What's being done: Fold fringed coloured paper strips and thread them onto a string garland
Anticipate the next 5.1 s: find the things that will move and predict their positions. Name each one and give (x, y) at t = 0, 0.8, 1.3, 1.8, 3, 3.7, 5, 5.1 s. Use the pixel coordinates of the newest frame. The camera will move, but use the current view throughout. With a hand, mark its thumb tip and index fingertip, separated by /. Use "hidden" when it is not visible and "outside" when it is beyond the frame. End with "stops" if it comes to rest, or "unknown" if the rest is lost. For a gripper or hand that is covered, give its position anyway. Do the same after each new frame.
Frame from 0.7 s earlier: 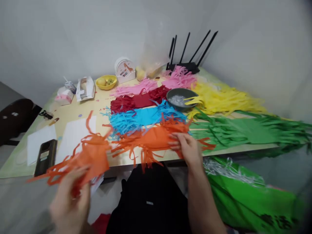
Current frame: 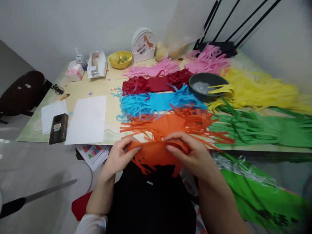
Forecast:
orange fringed paper strip: (155, 153) (155, 145) (155, 141) (157, 139) (157, 135) (158, 136) (159, 140) (159, 140)
left hand: (139, 147)/(140, 150) (134, 145)/(140, 145) (147, 137)/(144, 138) (149, 139)/(147, 135) (150, 130)/(144, 132) (139, 137)/(144, 137) (146, 138)/(147, 141) (147, 139)/(146, 142)
right hand: (168, 147)/(164, 145) (174, 147)/(167, 147) (171, 146)/(162, 140) (165, 136)/(171, 141) (163, 134)/(172, 138) (175, 138)/(171, 142) (171, 142)/(168, 142) (172, 142)/(168, 145)

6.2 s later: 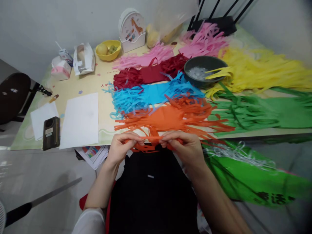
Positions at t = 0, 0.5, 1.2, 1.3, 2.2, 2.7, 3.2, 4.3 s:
orange fringed paper strip: (152, 139) (153, 150) (144, 147) (143, 148) (168, 134) (163, 145) (152, 147) (147, 148)
left hand: (137, 140)/(142, 141) (148, 152)/(152, 151) (139, 145)/(145, 142) (139, 144)/(146, 140) (153, 133)/(162, 131) (154, 133)/(161, 132) (145, 130)/(148, 130) (143, 130)/(147, 131)
right hand: (166, 139)/(162, 142) (167, 154)/(158, 157) (146, 152)/(143, 153) (148, 150)/(143, 155) (188, 69)/(191, 67) (203, 64)/(197, 64) (212, 70)/(219, 79) (154, 126)/(154, 124)

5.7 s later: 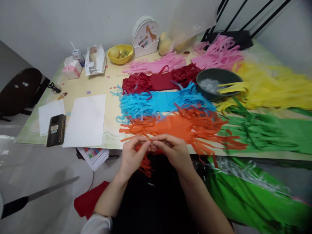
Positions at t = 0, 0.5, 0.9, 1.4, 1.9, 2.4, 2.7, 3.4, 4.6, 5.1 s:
orange fringed paper strip: (146, 159) (145, 163) (144, 161) (140, 156) (84, 118) (86, 91) stops
blue fringed paper strip: (163, 101) (163, 101) (163, 101) (163, 101) (163, 101) (163, 101) (163, 101) (166, 97) (163, 92) (163, 82)
left hand: (150, 141)/(151, 143) (149, 143)/(152, 144) (148, 146)/(148, 146) (145, 145)/(144, 146) (73, 100)/(73, 100) (152, 94)/(156, 91) (162, 110)/(162, 107) (165, 104)/(163, 103) (161, 83)/(165, 81) (151, 68)/(152, 69)
right hand: (152, 142)/(152, 141) (152, 143)/(153, 143) (150, 145)/(149, 143) (149, 140)/(150, 142) (153, 136)/(149, 131) (179, 105)/(174, 104) (170, 107)/(168, 107) (169, 104)/(168, 104) (160, 99)/(159, 95) (152, 98)/(153, 94)

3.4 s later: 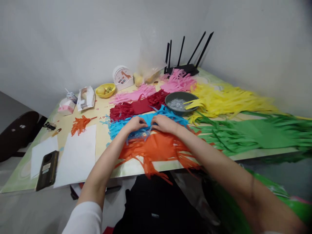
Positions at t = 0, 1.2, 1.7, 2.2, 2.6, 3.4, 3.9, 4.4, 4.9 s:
blue fringed paper strip: (148, 121) (144, 117) (138, 113) (108, 85) (115, 138) (138, 167) (146, 177) (149, 183) (149, 186)
left hand: (148, 127)/(147, 126) (139, 112)/(141, 110) (125, 106)/(126, 106) (78, 74)/(77, 74) (97, 146)/(99, 145) (120, 174)/(122, 164) (124, 188)/(126, 190) (136, 193)/(139, 185) (140, 192)/(137, 196)
right hand: (152, 126)/(152, 126) (143, 123)/(142, 120) (137, 123)/(138, 119) unknown

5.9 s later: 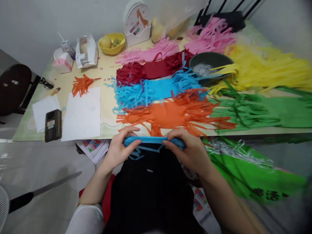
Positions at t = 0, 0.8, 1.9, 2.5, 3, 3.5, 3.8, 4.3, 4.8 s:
blue fringed paper strip: (152, 140) (151, 140) (150, 141) (157, 150) (145, 148) (148, 133) (149, 140) (155, 145) (155, 148)
left hand: (141, 141)/(139, 135) (139, 143)/(140, 144) (138, 145)/(142, 144) (144, 148)/(148, 149) (141, 145)/(147, 144) (146, 133)/(150, 128) (142, 127)/(146, 129) (157, 129)/(159, 136) (155, 132)/(157, 138)
right hand: (164, 141)/(164, 141) (167, 142)/(161, 143) (164, 142)/(159, 145) (161, 155)/(150, 148) (147, 152)/(145, 153) (154, 134)/(149, 135) (207, 55)/(201, 58) (192, 69)/(191, 69) (206, 59)/(202, 59)

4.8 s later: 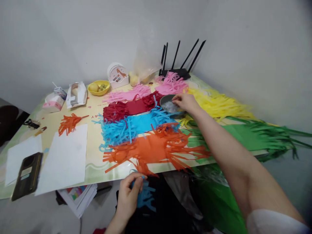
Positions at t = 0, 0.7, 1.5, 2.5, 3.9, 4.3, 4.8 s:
blue fringed paper strip: (145, 194) (124, 184) (128, 197) (80, 190) (68, 130) stops
left hand: (141, 175)/(145, 180) (127, 174)/(129, 174) (127, 180)/(126, 180) (74, 167)/(75, 168) unknown
right hand: (173, 103)/(171, 102) (129, 175)/(131, 170) (128, 180)/(128, 175) (127, 178)/(126, 170) (144, 107)/(145, 109) (143, 107)/(143, 107) unknown

